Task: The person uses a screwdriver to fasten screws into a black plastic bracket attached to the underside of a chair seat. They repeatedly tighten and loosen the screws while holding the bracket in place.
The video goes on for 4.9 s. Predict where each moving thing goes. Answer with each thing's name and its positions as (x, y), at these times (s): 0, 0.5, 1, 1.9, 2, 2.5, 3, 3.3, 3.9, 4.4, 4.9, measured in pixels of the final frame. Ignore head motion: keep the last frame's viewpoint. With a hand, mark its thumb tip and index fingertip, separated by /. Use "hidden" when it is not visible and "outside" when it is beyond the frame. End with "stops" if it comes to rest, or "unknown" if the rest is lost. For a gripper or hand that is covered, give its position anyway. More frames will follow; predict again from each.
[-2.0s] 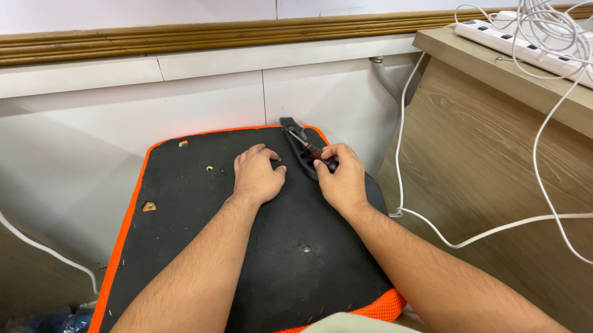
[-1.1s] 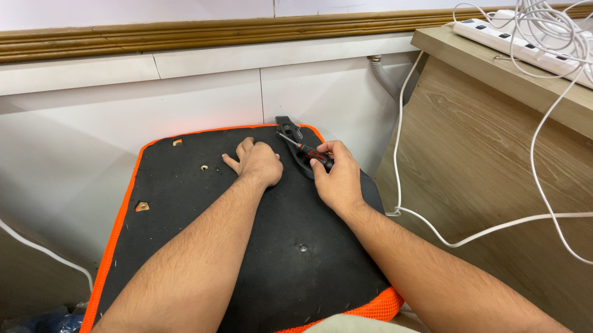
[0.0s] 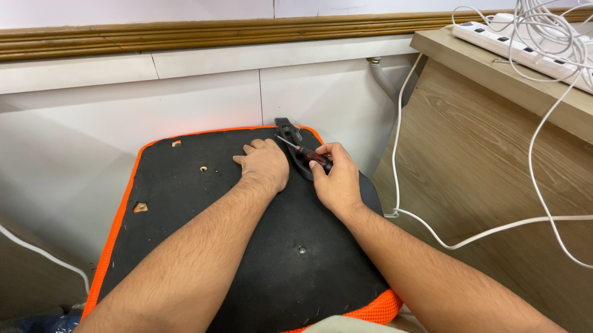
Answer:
red and black screwdriver: (306, 152) (305, 153) (306, 154) (305, 157) (304, 156) (302, 148) (309, 151) (310, 152) (316, 150) stops
left hand: (275, 177)/(261, 150) (280, 163)/(273, 154) (279, 168)/(277, 155) (280, 168)/(274, 157) (279, 168)/(275, 158) (277, 163)/(268, 148) (286, 160)/(284, 155) (280, 156)/(276, 156) (282, 157)/(275, 154) (281, 143)/(277, 147) (279, 152)/(277, 153)
right hand: (314, 164)/(320, 152) (313, 164)/(321, 152) (315, 160)/(321, 151) (313, 156)/(323, 149) (312, 156)/(322, 148) (313, 149)/(323, 139) (320, 152)/(329, 144) (321, 152)/(330, 144) (326, 149)/(339, 139) stops

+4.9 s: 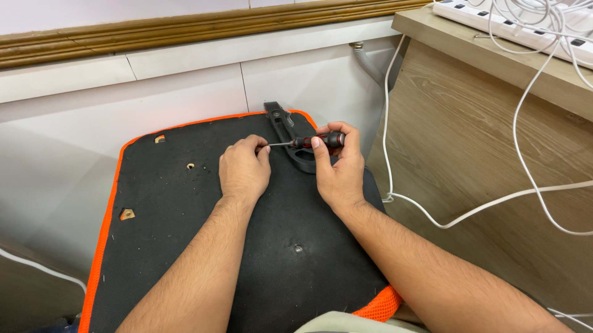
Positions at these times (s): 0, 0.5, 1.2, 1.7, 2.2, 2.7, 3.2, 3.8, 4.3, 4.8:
right hand: (316, 140)/(328, 126) (317, 141)/(329, 127) (316, 141)/(328, 127) (316, 141)/(328, 127) (319, 142)/(329, 128) (321, 140)/(335, 125) (327, 139)/(341, 120) (316, 134)/(330, 116) (318, 134)/(331, 117) (304, 137)/(322, 131)

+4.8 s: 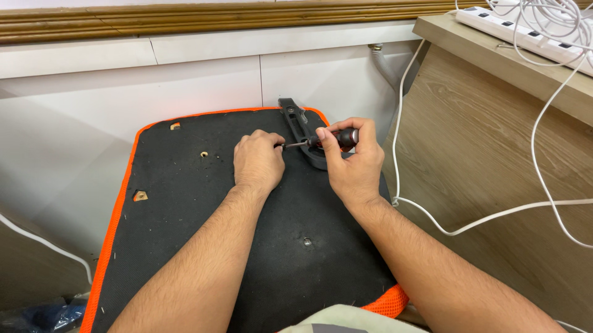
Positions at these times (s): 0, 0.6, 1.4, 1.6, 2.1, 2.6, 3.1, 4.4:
red and black screwdriver: (318, 141) (319, 143) (322, 139) (326, 138) (328, 139) (328, 144) (330, 143) (326, 153)
right hand: (322, 130)/(340, 126) (327, 138)/(343, 138) (323, 152)/(330, 136) (329, 149)/(336, 137) (329, 151)/(339, 141) (331, 154)/(337, 146) (333, 155)/(340, 143) (329, 158)/(333, 155)

